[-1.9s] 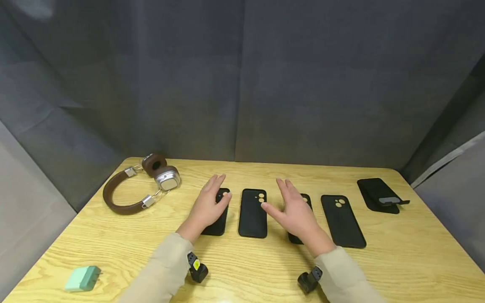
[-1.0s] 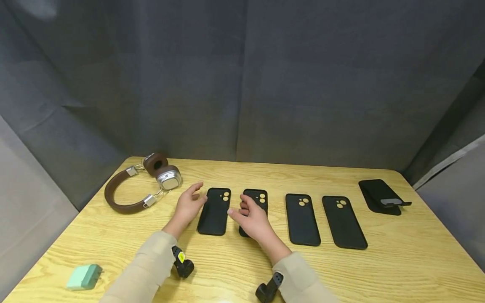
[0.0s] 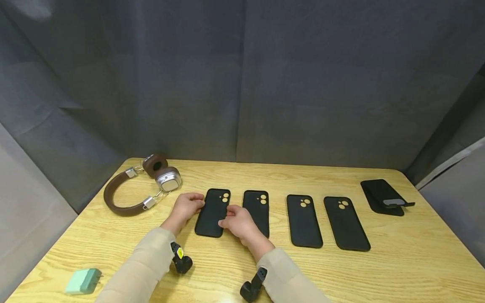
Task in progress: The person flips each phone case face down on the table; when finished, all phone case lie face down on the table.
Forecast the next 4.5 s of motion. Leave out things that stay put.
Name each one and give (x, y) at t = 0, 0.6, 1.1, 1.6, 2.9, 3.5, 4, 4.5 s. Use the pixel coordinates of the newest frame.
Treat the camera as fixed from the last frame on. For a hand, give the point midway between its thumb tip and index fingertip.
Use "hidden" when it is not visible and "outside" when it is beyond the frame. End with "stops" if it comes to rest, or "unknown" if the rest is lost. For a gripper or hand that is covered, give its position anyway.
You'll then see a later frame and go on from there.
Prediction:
black phone case: (213, 212) (212, 212) (210, 212) (205, 206) (206, 209) (207, 209) (210, 209) (212, 209)
left hand: (212, 199) (211, 201) (210, 198) (206, 189) (216, 189) (219, 190) (221, 190) (224, 190)
right hand: (231, 212) (230, 212) (231, 212) (224, 212) (219, 215) (222, 210) (217, 206) (216, 210)

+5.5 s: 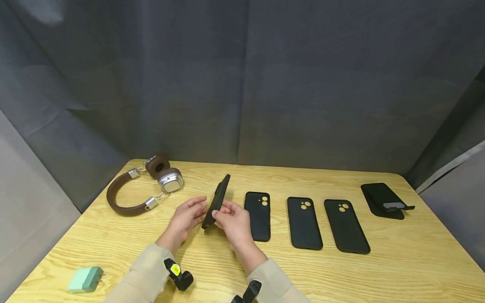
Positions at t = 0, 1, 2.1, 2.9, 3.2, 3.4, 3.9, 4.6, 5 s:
black phone case: (217, 201) (213, 201) (211, 209) stops
left hand: (214, 199) (209, 203) (207, 213) (209, 218) (210, 219) (210, 218) (208, 213) (226, 205) (243, 211)
right hand: (224, 204) (228, 207) (225, 219) (225, 221) (225, 223) (225, 223) (225, 220) (247, 208) (265, 212)

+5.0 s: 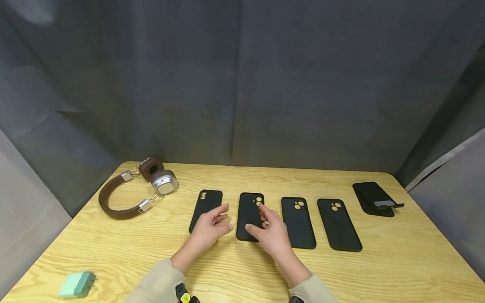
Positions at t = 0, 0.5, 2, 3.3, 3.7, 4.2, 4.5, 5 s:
black phone case: (251, 216) (251, 216) (249, 213) (244, 208) (244, 209) (246, 210) stops
left hand: (238, 212) (247, 217) (246, 214) (246, 203) (249, 203) (253, 203) stops
right hand: (260, 212) (269, 221) (268, 222) (257, 222) (256, 223) (255, 223) (256, 223) (258, 217)

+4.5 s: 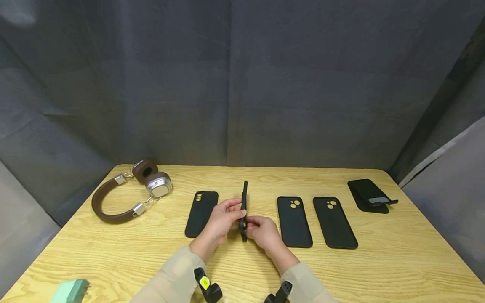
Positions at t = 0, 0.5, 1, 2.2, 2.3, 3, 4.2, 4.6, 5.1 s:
black phone case: (244, 210) (245, 210) (244, 210) (248, 209) (248, 209) (249, 202) (247, 201) (247, 206) (246, 211)
left hand: (251, 203) (252, 203) (252, 202) (248, 203) (248, 204) (249, 209) (242, 206) (241, 210) (241, 217)
right hand: (253, 223) (254, 218) (253, 216) (253, 216) (253, 215) (256, 211) (266, 211) (266, 217) (264, 225)

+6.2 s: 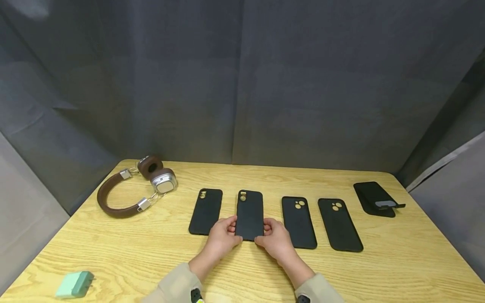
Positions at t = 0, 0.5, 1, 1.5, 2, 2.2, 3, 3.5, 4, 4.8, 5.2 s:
black phone case: (299, 222) (299, 222) (299, 222) (299, 222) (299, 222) (299, 222) (298, 222) (297, 222) (298, 219) (291, 210) (285, 209)
left hand: (247, 226) (247, 225) (249, 218) (264, 212) (281, 216) (286, 219) (295, 221) (293, 219) (293, 217) (289, 204) (288, 204)
right hand: (267, 228) (266, 228) (268, 224) (289, 213) (305, 214) (311, 216) (314, 220) (315, 220) (317, 219) (305, 214) (295, 217)

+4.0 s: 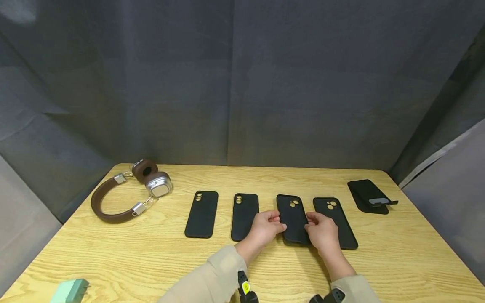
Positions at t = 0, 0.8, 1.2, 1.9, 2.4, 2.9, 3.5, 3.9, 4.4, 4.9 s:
black phone case: (293, 219) (286, 210) (281, 210) (278, 214) (278, 215) (279, 215) (280, 214) (280, 215) (281, 213) (286, 206)
left hand: (289, 217) (284, 204) (283, 205) (284, 206) (284, 206) (286, 206) (286, 206) (287, 206) (282, 209) (284, 212)
right hand: (312, 218) (300, 214) (291, 216) (286, 220) (286, 221) (290, 220) (289, 218) (287, 220) (290, 218) (295, 210)

